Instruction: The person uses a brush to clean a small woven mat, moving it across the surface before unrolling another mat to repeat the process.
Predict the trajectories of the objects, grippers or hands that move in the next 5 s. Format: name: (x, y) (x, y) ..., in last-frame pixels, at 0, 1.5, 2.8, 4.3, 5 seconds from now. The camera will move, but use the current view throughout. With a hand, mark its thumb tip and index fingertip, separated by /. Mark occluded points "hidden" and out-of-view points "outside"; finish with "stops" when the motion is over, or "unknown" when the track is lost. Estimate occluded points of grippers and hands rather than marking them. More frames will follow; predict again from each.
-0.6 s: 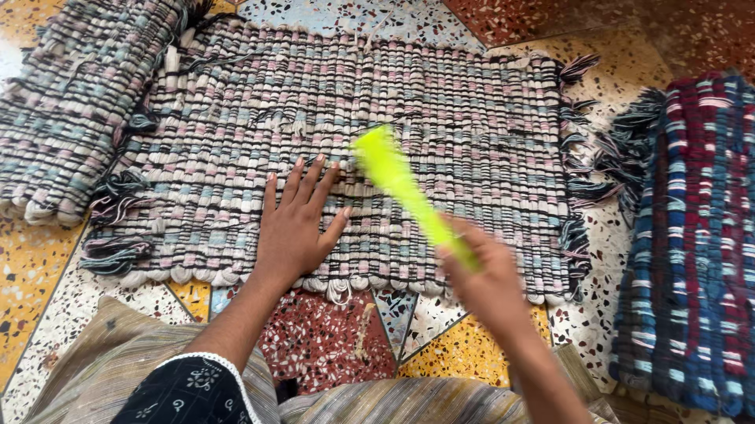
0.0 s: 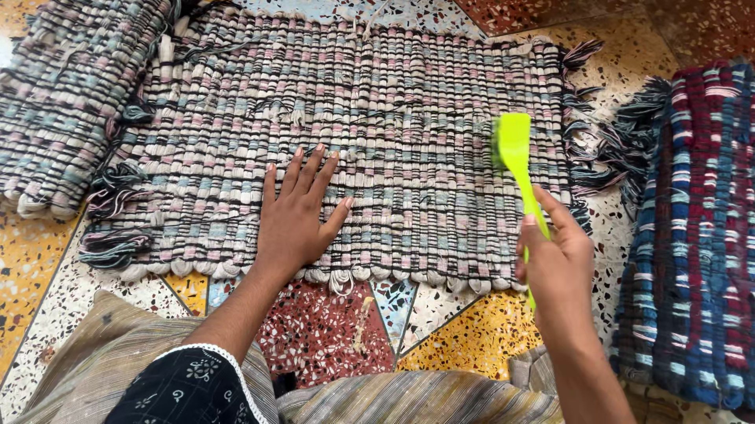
lime green plastic brush: (526, 198) (426, 215) (494, 188) (451, 208) (494, 225)
right hand: (516, 224)/(521, 191) (438, 256)/(432, 222) (495, 218)/(494, 185) (472, 242)/(467, 211) (502, 257)/(494, 227)

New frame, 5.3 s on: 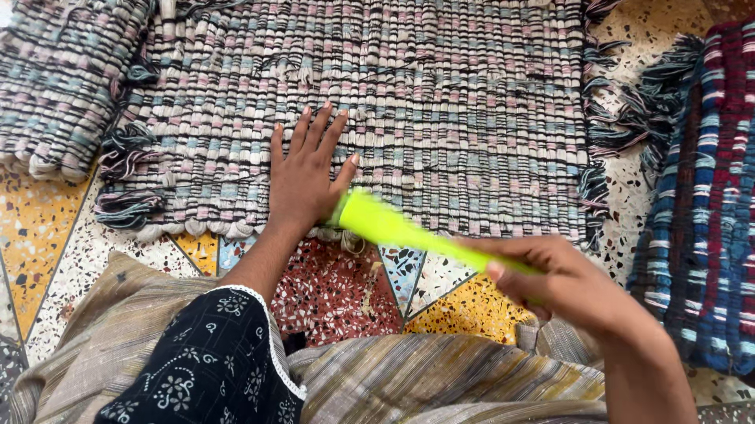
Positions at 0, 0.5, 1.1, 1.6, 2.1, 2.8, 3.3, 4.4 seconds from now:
lime green plastic brush: (434, 244) (459, 203) (465, 170) (450, 206) (549, 186) (517, 197) (545, 159) (432, 193)
left hand: (353, 159)/(343, 114) (357, 162)/(345, 118) (343, 147)/(348, 121) (342, 148)/(348, 120) (340, 145)/(345, 117) stops
right hand: (491, 271)/(467, 242) (503, 239)/(480, 214) (483, 214)/(466, 186) (481, 247)/(472, 216) (564, 219)/(557, 198) (556, 229)/(544, 210) (555, 201)/(553, 175) (473, 225)/(464, 203)

